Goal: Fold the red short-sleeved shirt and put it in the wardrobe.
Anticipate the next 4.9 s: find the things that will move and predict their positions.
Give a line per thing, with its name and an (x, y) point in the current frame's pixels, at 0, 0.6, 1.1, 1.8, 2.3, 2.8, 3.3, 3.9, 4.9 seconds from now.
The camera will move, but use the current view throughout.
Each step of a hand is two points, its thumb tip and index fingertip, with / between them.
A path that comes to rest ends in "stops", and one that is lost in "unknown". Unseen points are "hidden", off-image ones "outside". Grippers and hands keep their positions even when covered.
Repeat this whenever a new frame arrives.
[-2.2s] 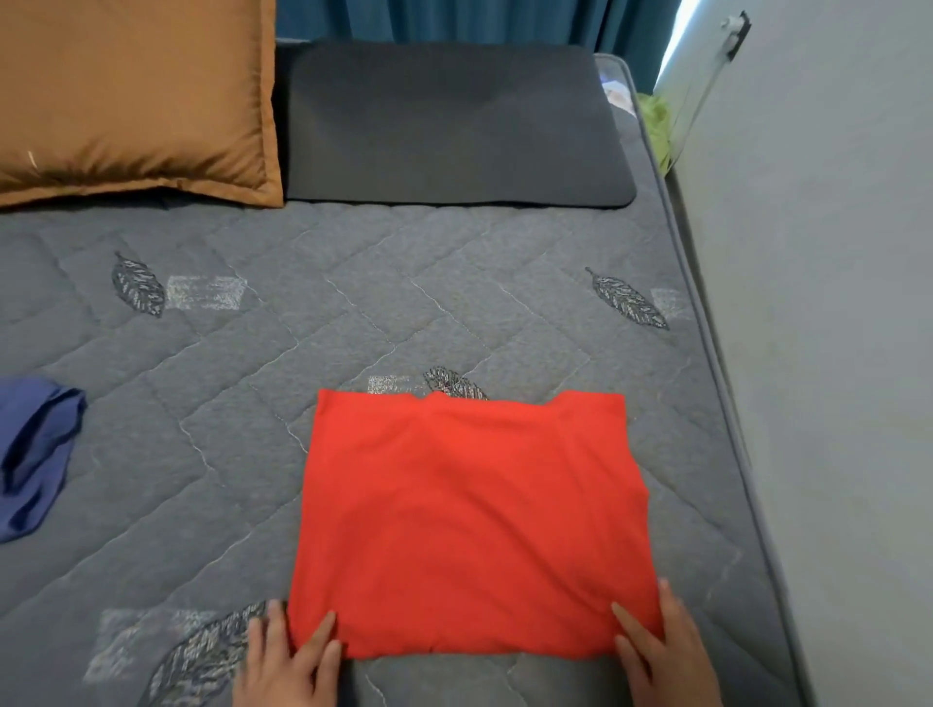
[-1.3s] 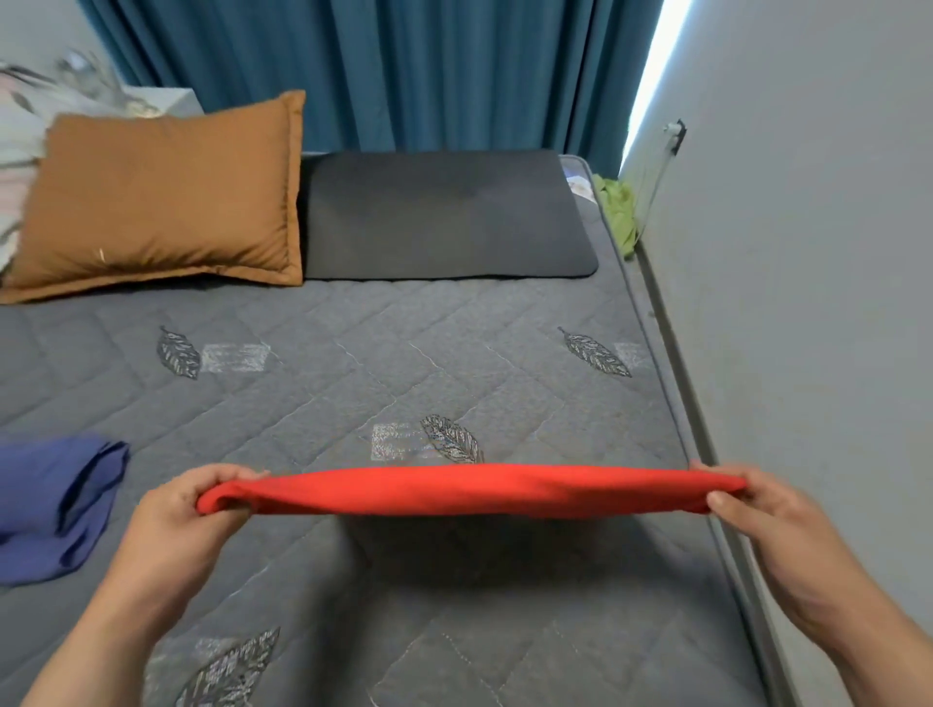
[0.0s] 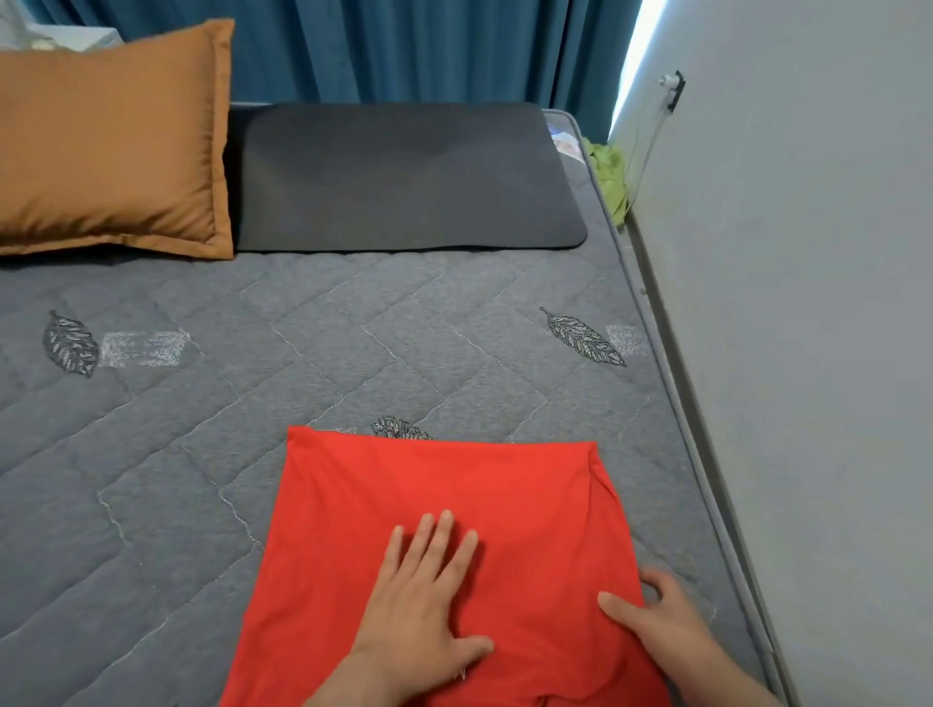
red short-sleeved shirt: (445, 568) (428, 529) (417, 517) (344, 569) (335, 577) outside outside outside hidden
left hand: (496, 656)/(476, 542) (616, 525)/(596, 474) (561, 476)/(542, 445) (297, 466)/(300, 430) outside/(279, 686) outside outside outside/(237, 694) unknown
right hand: (598, 610)/(624, 581) (591, 691)/(585, 595) (536, 618)/(536, 529) (191, 671)/(274, 563) (368, 700)/(409, 647) outside outside (409, 687)/outside unknown

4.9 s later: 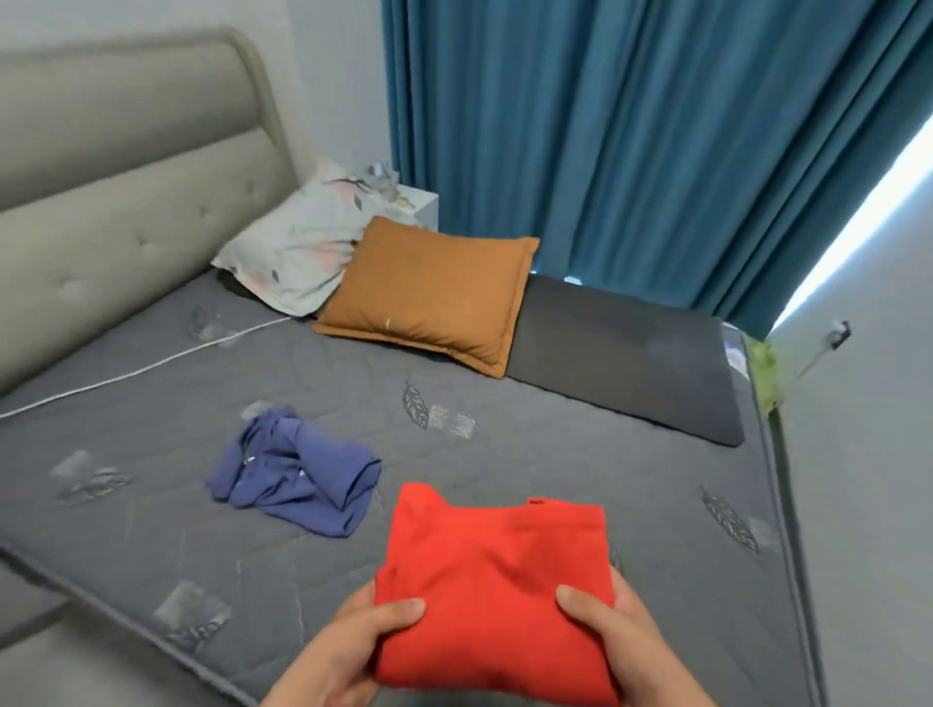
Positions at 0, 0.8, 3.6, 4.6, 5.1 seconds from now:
right hand: (544, 625)/(546, 561) outside/(132, 696) unknown

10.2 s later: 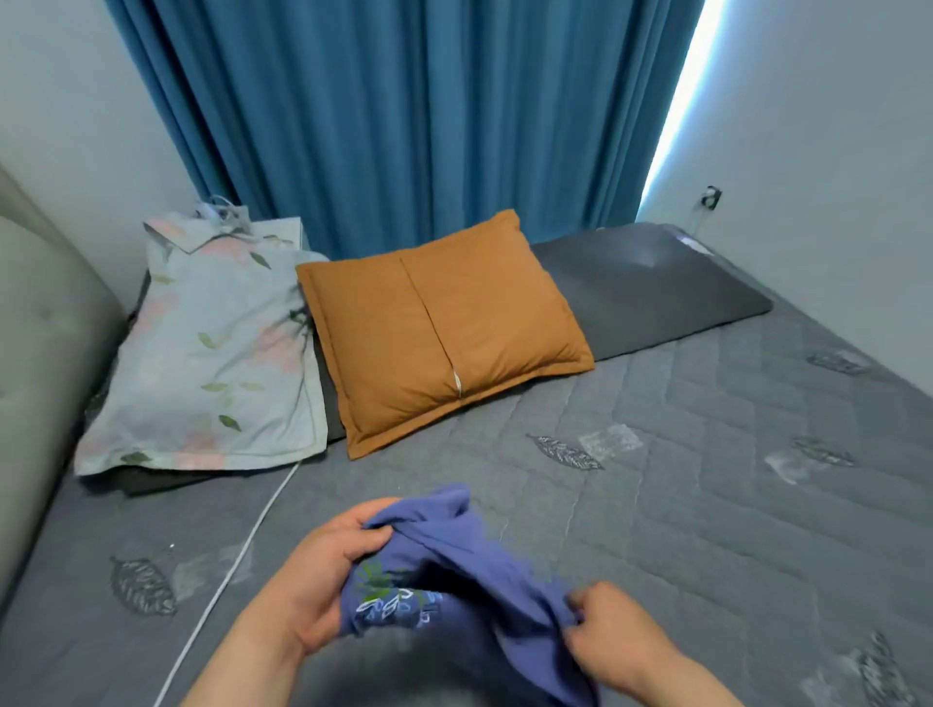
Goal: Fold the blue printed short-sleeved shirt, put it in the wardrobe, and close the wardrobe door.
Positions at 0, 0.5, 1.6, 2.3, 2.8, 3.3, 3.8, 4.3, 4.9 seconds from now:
right hand: (566, 620)/(566, 637) (577, 381)/(543, 350) unknown

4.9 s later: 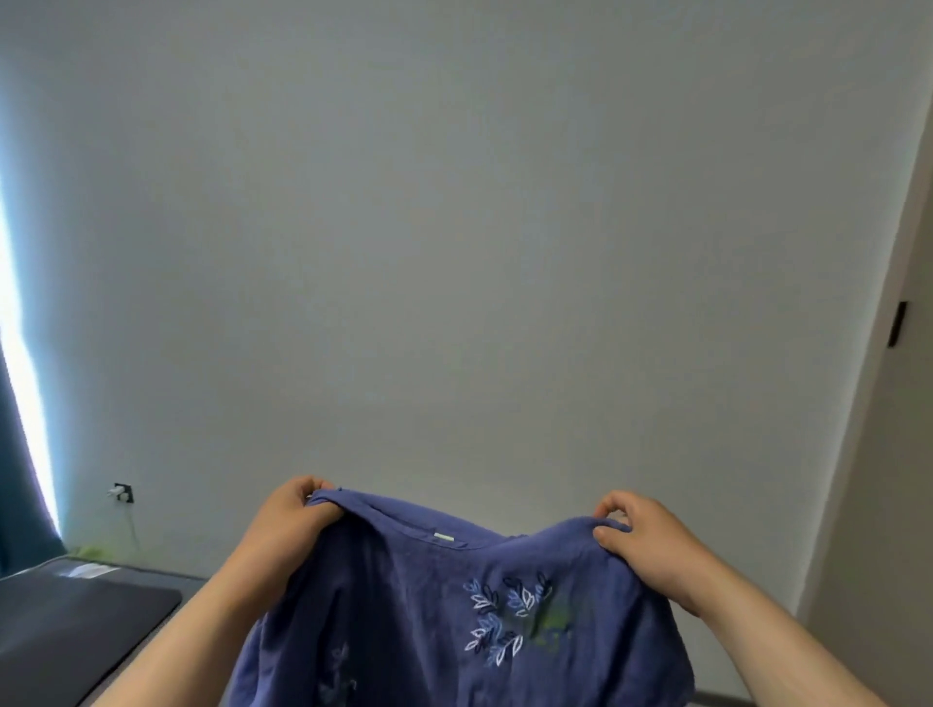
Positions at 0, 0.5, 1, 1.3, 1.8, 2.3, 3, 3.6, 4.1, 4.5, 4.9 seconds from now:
blue printed short-sleeved shirt: (452, 634) (410, 526) (362, 506) (372, 491) (360, 536) (284, 697) outside outside outside outside outside
left hand: (345, 506)/(339, 512) (318, 510)/(316, 505) (266, 517)/(261, 522) (293, 524)/(290, 521) (264, 592)/(275, 582) outside outside outside outside (232, 672)/(200, 670) (229, 668)/(192, 668)
right hand: (600, 534)/(595, 532) (493, 471)/(491, 471) (436, 446)/(427, 445) (409, 440)/(403, 439) (371, 472)/(363, 473) (304, 617)/(304, 613) (179, 682)/(176, 684) (179, 660)/(174, 655) (256, 635)/(262, 633) (254, 630)/(257, 630) (247, 629)/(255, 628)

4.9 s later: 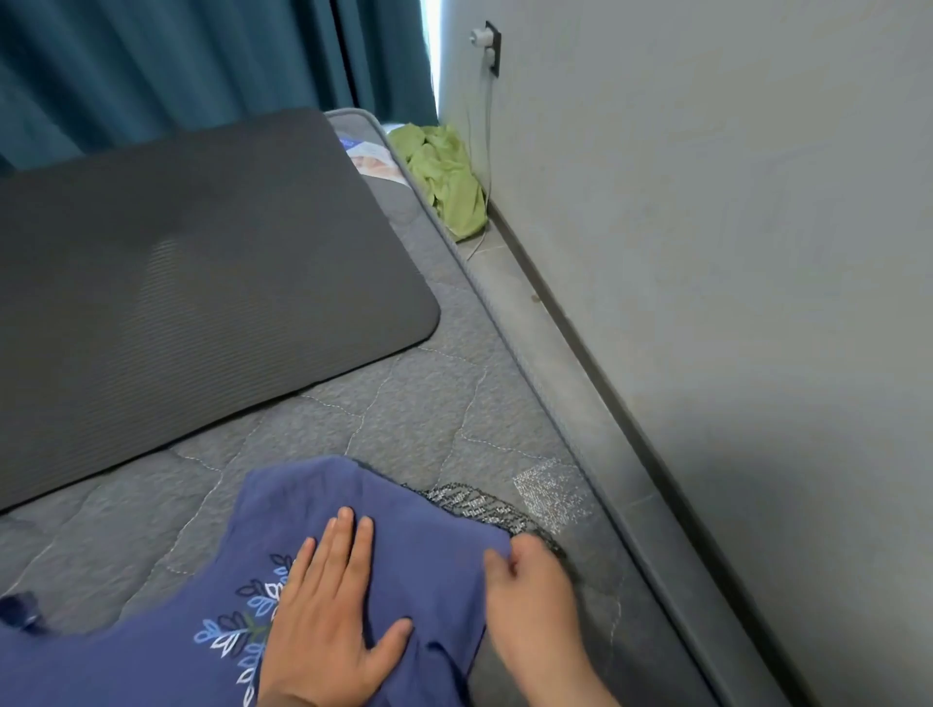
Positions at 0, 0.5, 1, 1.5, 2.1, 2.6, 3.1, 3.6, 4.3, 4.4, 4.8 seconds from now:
blue printed short-sleeved shirt: (226, 649) (220, 667) (189, 696) outside outside (150, 701) outside outside (166, 706) outside outside
left hand: (407, 624)/(364, 525) (401, 611)/(366, 530) (414, 636)/(365, 531) (410, 618)/(365, 513) outside/(201, 634) outside/(182, 611) outside/(114, 663) outside outside outside outside
right hand: (491, 549)/(505, 572) (441, 682)/(447, 699) (462, 656)/(495, 669) (458, 586)/(444, 559) (409, 616)/(365, 518) outside/(278, 668) (182, 680)/(211, 636) outside/(225, 637) outside outside outside

